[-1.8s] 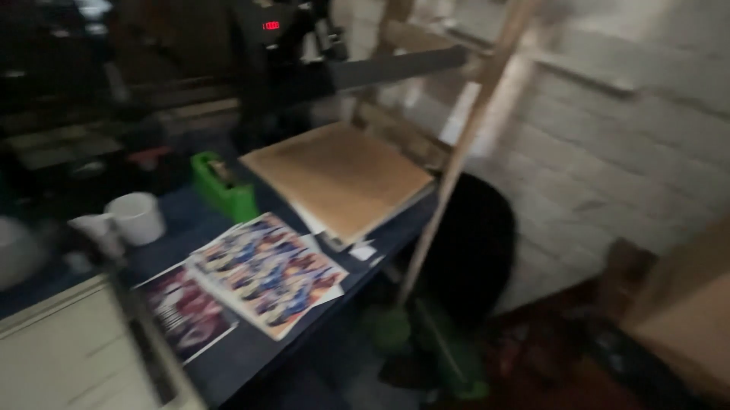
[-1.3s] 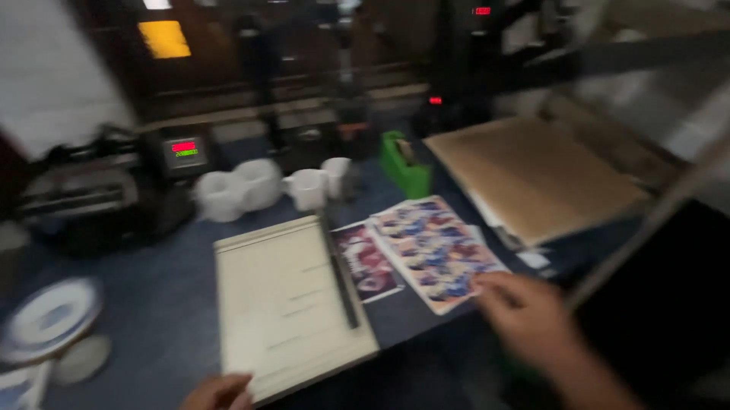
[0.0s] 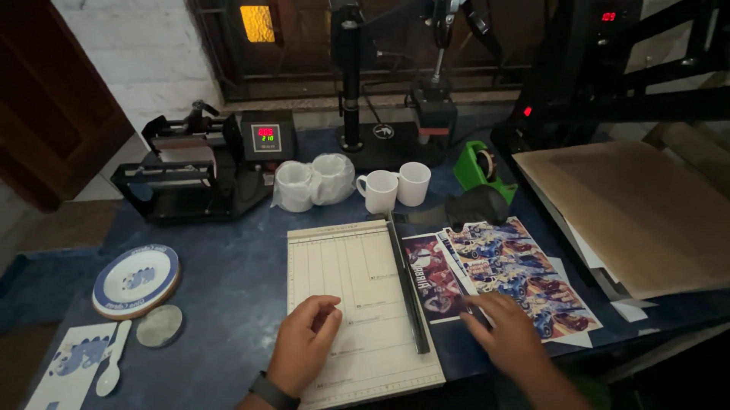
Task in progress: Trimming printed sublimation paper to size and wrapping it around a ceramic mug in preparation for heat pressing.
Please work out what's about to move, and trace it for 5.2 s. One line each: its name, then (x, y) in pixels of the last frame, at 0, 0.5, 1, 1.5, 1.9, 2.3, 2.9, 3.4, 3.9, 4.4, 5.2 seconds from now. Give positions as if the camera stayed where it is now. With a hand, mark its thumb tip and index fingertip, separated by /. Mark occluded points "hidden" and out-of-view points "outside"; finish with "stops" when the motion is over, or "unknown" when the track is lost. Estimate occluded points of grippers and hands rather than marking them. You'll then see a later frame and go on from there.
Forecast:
red and purple printed paper strip: (433, 277) (436, 278) (436, 274) (429, 288) (431, 279) (454, 263) (352, 322) (346, 268) (354, 253) stops
left hand: (336, 313)/(341, 305) (331, 310)/(337, 307) (331, 310)/(337, 310) (332, 312)/(340, 313) (331, 312)/(338, 315) (331, 314)/(338, 313) (311, 340)/(289, 301) (319, 272)/(290, 234) (381, 287)/(371, 263) (385, 287)/(368, 259) (385, 285)/(367, 258)
right hand: (466, 319)/(463, 300) (419, 269)/(427, 223) (425, 258)/(432, 235) (428, 256)/(439, 225) (428, 265)/(435, 232) (475, 250)/(477, 253) (410, 338)/(411, 322) (463, 311)/(454, 305) (543, 216)/(480, 157) (498, 186)/(467, 215) (497, 187)/(469, 218)

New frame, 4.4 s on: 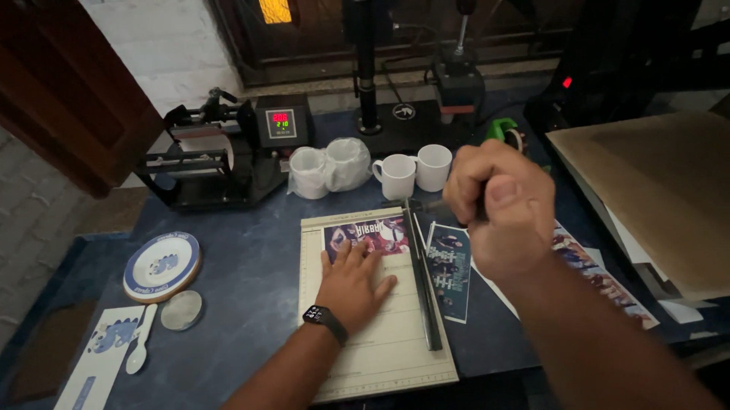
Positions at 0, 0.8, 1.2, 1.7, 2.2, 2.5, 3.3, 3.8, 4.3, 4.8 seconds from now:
paper cutter blade arm with black handle: (479, 203) (478, 205) (479, 205) (480, 206) (482, 206) (480, 230) (473, 314) (471, 361) (467, 249) (492, 180)
right hand: (495, 177)/(466, 208) (494, 178)/(468, 211) (494, 180)/(468, 209) (494, 178)/(468, 207) (494, 181)/(468, 209) (496, 217)/(474, 244) (464, 373)/(455, 378) (478, 386)/(474, 394) (509, 273)/(489, 307) (482, 152)/(477, 169)

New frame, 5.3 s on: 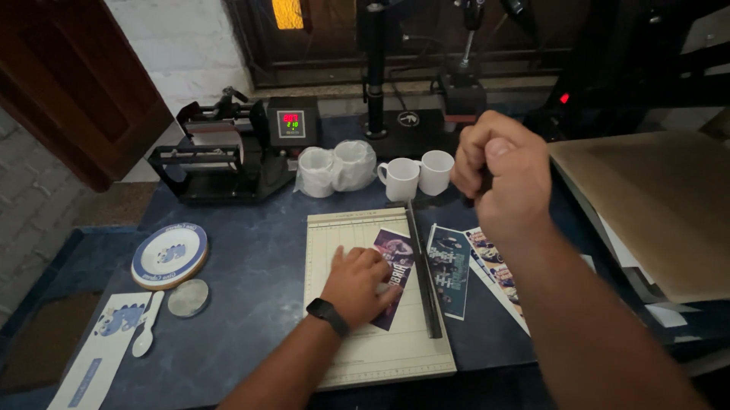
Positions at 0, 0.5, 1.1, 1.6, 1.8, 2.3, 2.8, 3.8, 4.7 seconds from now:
red and purple printed paper strip: (388, 277) (374, 251) (370, 241) stops
paper cutter blade arm with black handle: (482, 182) (476, 184) (476, 187) (477, 200) (476, 210) (478, 212) (478, 214) (479, 229) (481, 239)
left hand: (398, 288)/(386, 279) (387, 266)/(388, 253) (393, 258)/(392, 246) stops
right hand: (482, 140)/(474, 167) (479, 140)/(467, 171) (479, 144)/(469, 173) (482, 159)/(468, 192) (482, 173)/(470, 205) (483, 176)/(472, 207) (485, 177)/(471, 212) (489, 196)/(474, 229) (489, 211)/(474, 244)

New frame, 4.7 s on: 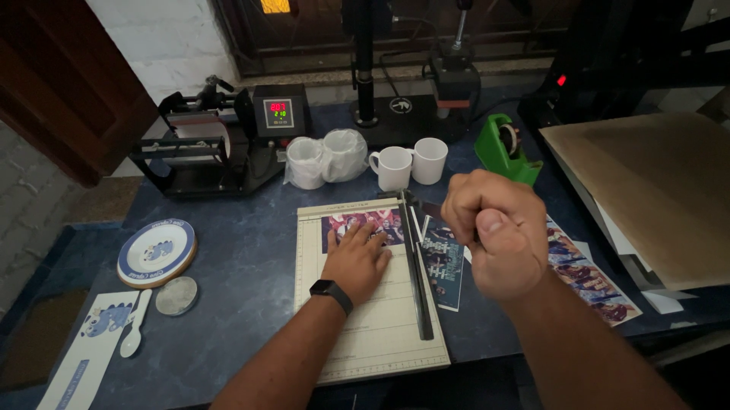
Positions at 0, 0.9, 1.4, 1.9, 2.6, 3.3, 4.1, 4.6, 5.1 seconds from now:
red and purple printed paper strip: (362, 230) (362, 230) (363, 230) (360, 230) (359, 232) (355, 239) (341, 266) stops
paper cutter blade arm with black handle: (471, 232) (458, 301) (458, 352) (459, 265) (460, 99) stops
white ceramic mug: (305, 162) (305, 162) (305, 162) (305, 162) (305, 162) (305, 162) (305, 162) (303, 161) (278, 204)
clear plastic mug bag: (301, 172) (301, 172) (301, 172) (301, 172) (301, 172) (301, 172) (301, 172) (309, 169) (296, 204)
left hand: (390, 251)/(386, 235) (389, 250)/(386, 236) (388, 251)/(386, 237) (387, 250)/(385, 237) (383, 251)/(381, 241) (351, 260)/(347, 239) (300, 204)/(293, 180) (315, 176)/(304, 168) (295, 237)/(280, 232)
right hand: (476, 205)/(462, 240) (472, 374)/(465, 383) (477, 398)/(476, 394) (493, 330)/(477, 334) (459, 50)/(449, 73) (515, 267)/(495, 258) (481, 315)/(487, 304) unknown

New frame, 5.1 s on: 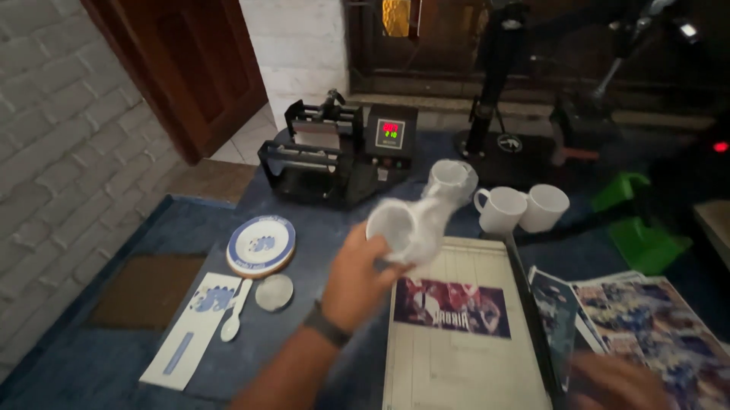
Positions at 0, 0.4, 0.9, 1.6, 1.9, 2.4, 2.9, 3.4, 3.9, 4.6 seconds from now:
white ceramic mug: (401, 231) (426, 336) (425, 358) outside outside outside (481, 389) (455, 402) (435, 387) (399, 356)
clear plastic mug bag: (420, 236) (448, 357) (450, 381) outside outside outside (388, 364) (411, 352) (498, 367) (643, 324)
left hand: (410, 268)/(394, 259) (431, 379)/(411, 348) (438, 409)/(402, 323) outside/(412, 362) outside/(410, 360) outside/(423, 365) (347, 378)/(344, 385) (367, 369)/(397, 353) outside/(442, 344) (354, 363)/(409, 337)
right hand: (543, 384)/(555, 346) (474, 317)/(465, 288) (476, 358)/(478, 310) (457, 383)/(461, 371) (502, 396)/(488, 367) outside (544, 369)/(493, 363) (515, 394)/(484, 404) (495, 393)/(462, 387) (659, 352)/(674, 371)

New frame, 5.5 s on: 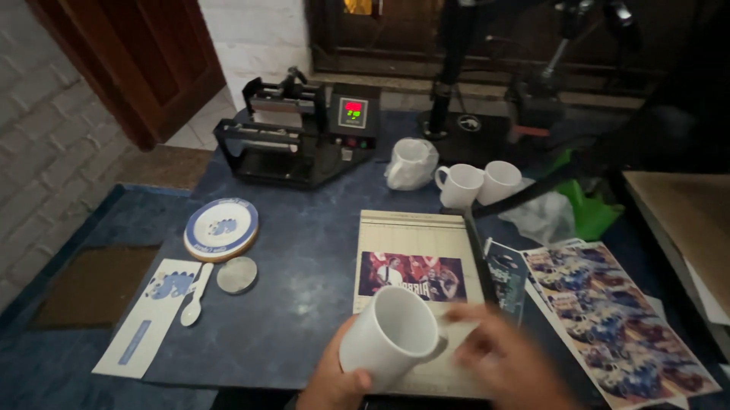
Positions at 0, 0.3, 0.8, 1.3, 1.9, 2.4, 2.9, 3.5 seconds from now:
white ceramic mug: (388, 337) (407, 361) (400, 337) stops
green tape dispenser: (586, 206) (586, 206) (586, 206) (586, 206) (581, 189) (677, 151) (605, 388) (249, 316)
left hand: (365, 379)/(379, 314) outside/(399, 324) (398, 385)/(395, 307) (356, 357)/(353, 297) (353, 322)/(352, 311) (348, 322)/(348, 312) (336, 346)/(341, 320) (196, 274)/(215, 289)
right hand: (464, 337)/(447, 309) (444, 360)/(444, 364) (432, 345)/(427, 343) (609, 277)/(611, 269) (583, 211)/(610, 206) (678, 192)/(722, 188) outside (253, 401)/(276, 342)

